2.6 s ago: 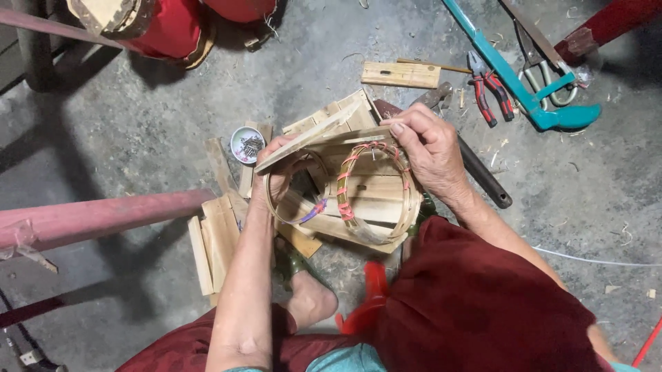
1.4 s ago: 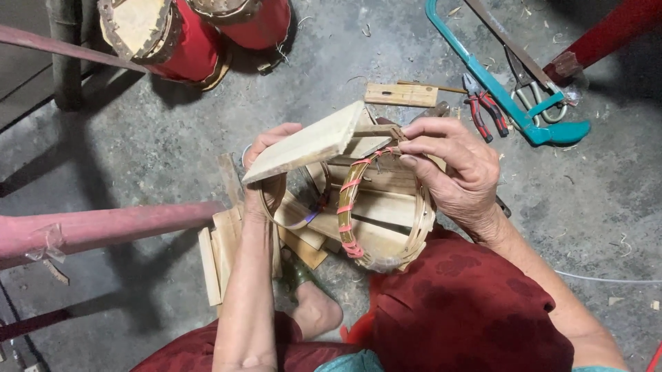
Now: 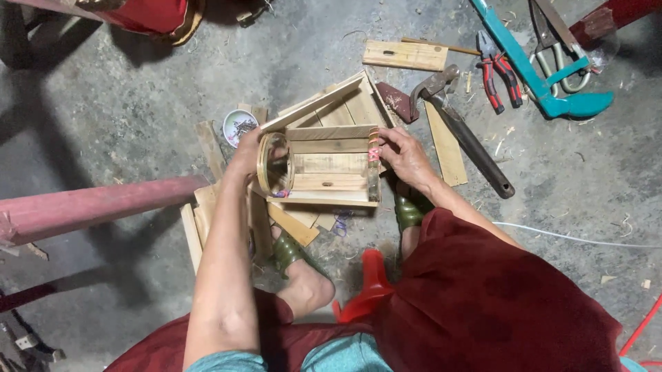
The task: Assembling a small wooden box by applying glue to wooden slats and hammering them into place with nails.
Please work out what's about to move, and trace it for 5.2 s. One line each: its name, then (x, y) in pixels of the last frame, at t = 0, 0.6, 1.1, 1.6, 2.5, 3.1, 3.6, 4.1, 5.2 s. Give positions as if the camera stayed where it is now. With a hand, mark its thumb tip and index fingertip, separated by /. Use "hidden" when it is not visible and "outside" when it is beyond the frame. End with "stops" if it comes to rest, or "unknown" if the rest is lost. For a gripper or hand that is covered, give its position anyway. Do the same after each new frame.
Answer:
curved wooden slat frame with two bamboo hoops: (323, 165) (311, 165) (314, 169) (313, 173) (332, 181) (331, 179) (326, 178) (332, 188) (328, 184)
pale flat wooden slat: (312, 103) (315, 107) (315, 107) (315, 107) (315, 107) (315, 107) (304, 120) stops
left hand: (290, 157)/(284, 131) (366, 151)/(372, 117) (366, 155)/(364, 134) (361, 130)/(368, 152) (353, 139)/(356, 136) (348, 148)/(349, 134) (348, 143)/(366, 126) (357, 134)/(361, 134) (359, 150)/(365, 144)
right hand: (377, 151)/(374, 133) (383, 151)/(376, 136) (376, 147)/(374, 147) (379, 146)/(374, 146) (383, 166)/(388, 155) (374, 172)/(376, 156) stops

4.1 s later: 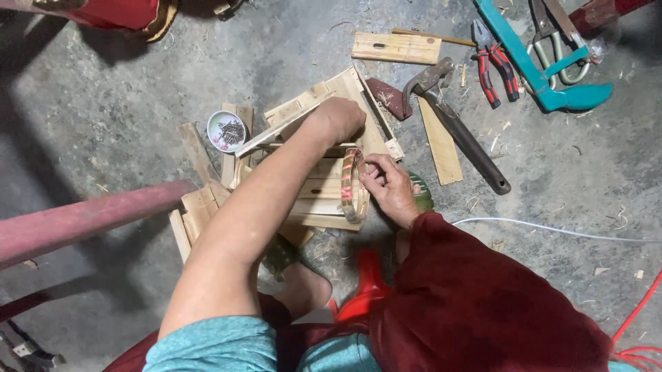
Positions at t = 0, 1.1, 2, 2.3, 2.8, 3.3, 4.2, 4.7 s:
curved wooden slat frame with two bamboo hoops: (321, 188) (315, 187) (312, 190) (312, 192) (313, 192) (313, 197) (319, 178) (306, 164)
left hand: (346, 130)/(350, 130) (346, 150)/(353, 144) (348, 153)/(353, 148) (350, 156)/(355, 149) (350, 158)/(355, 152) (352, 162)/(357, 157) (318, 147)/(312, 149) (330, 225)/(328, 195)
right hand: (361, 176)/(364, 160) (357, 174)/(362, 158) (356, 180)/(360, 153) (357, 176)/(360, 156) (357, 174)/(359, 156) (357, 177)/(356, 160) (362, 154)/(360, 146) (363, 145)/(363, 141)

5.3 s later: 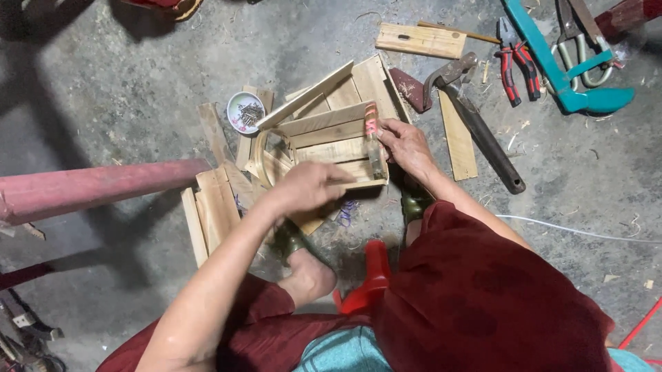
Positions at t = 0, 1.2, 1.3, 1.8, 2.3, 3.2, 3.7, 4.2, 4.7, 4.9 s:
curved wooden slat frame with two bamboo hoops: (323, 147) (333, 149) (334, 149) (335, 151) (333, 151) (332, 154) (327, 153) (328, 152) (329, 157) (329, 159)
claw hammer with dark handle: (473, 123) (473, 123) (473, 123) (465, 109) (446, 144) (421, 155) (419, 150) (409, 138) stops
left hand: (340, 188)/(352, 183) (365, 108)/(367, 96) (364, 110)/(366, 97) (360, 111)/(364, 101) (360, 112)/(361, 104) (361, 114)/(364, 106) (359, 108)/(358, 101) (360, 85)/(361, 105) (351, 112)/(355, 107) (353, 112)/(355, 106)
right hand: (380, 131)/(375, 126) (377, 128)/(380, 134) (376, 129)/(380, 130) (446, 117)/(466, 94) (432, 132)/(436, 124) (398, 153)/(398, 137) (398, 161)/(406, 129) (401, 143)/(400, 125) stops

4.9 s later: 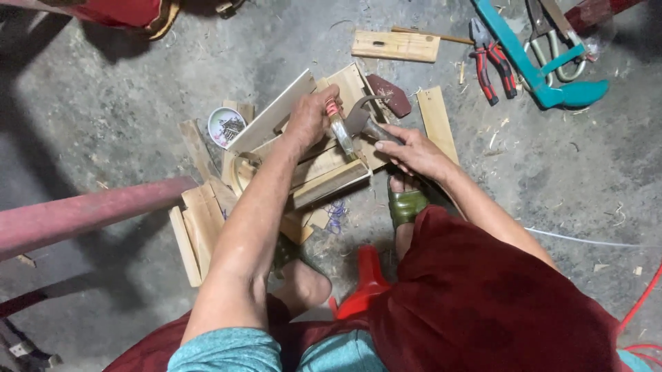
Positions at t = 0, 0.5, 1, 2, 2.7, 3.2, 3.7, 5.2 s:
curved wooden slat frame with two bamboo hoops: (313, 165) (311, 165) (314, 166) (314, 167) (316, 166) (324, 174) (326, 176) outside
claw hammer with dark handle: (391, 139) (389, 134) (430, 114) (394, 134) (448, 87) (461, 94) (481, 112) (481, 112)
left hand: (334, 117)/(336, 111) (331, 88)/(334, 107) (337, 116)/(337, 108) (336, 109)/(335, 108) (336, 106)/(341, 96) (343, 128)/(339, 128) (305, 117)/(323, 106) outside/(108, 324)
right hand: (380, 147)/(377, 128) (383, 142)/(378, 122) (420, 119)/(420, 98) (383, 143)/(379, 123) (445, 88)/(448, 73) (440, 119)/(449, 96) (531, 136)/(526, 91) outside/(377, 296)

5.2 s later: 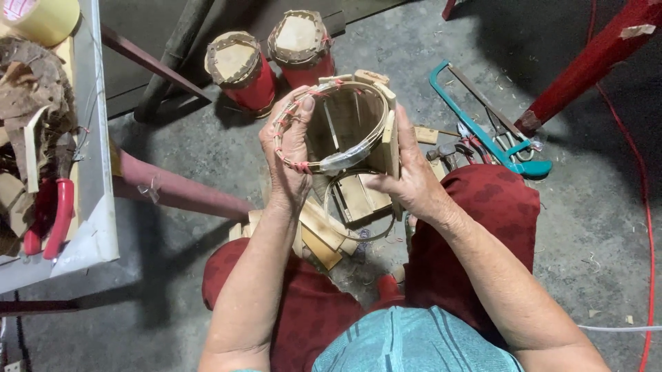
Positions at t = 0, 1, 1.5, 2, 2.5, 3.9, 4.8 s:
curved wooden slat frame with two bamboo hoops: (346, 139) (334, 154) (339, 143) (370, 110) (376, 162) (377, 130) (376, 125)
left hand: (318, 95)/(309, 84) (308, 94)/(309, 87) (303, 73)/(309, 70) (309, 69)/(315, 63) (322, 117)/(343, 130) (356, 174)/(351, 168) (351, 149)/(342, 156)
right hand: (359, 186)/(393, 101) (399, 143)/(379, 125) (386, 140)/(369, 114) (395, 104)/(381, 44) (396, 133)/(390, 143) (403, 113)/(392, 117) (401, 114)/(394, 115)

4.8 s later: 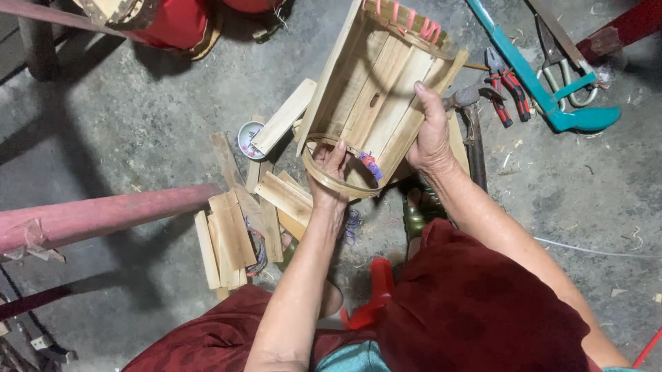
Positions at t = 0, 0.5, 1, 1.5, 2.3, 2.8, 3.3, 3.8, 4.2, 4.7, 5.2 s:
curved wooden slat frame with two bamboo hoops: (381, 98) (379, 106) (363, 115) (331, 163) (352, 187) (360, 182) (354, 178) (344, 174) (348, 169) (347, 155) (347, 160)
left hand: (345, 138)/(333, 143) (345, 149)/(346, 154) (335, 150)/(332, 151) (280, 140)/(275, 150) (345, 137)/(343, 127) (341, 100)/(347, 110) (341, 153)/(332, 140) (342, 140)/(353, 131) (344, 141)/(363, 134) (370, 146)/(363, 146) (373, 150)/(365, 151)
right hand: (422, 85)/(409, 77) (413, 96)/(401, 93) (446, 93)/(405, 85) (435, 81)/(427, 63) (395, 113)/(357, 124) (407, 118)/(377, 124) (403, 119)/(377, 122) (392, 136)/(383, 132) (389, 138)/(385, 133) (394, 138)/(387, 131) (390, 142)/(389, 134)

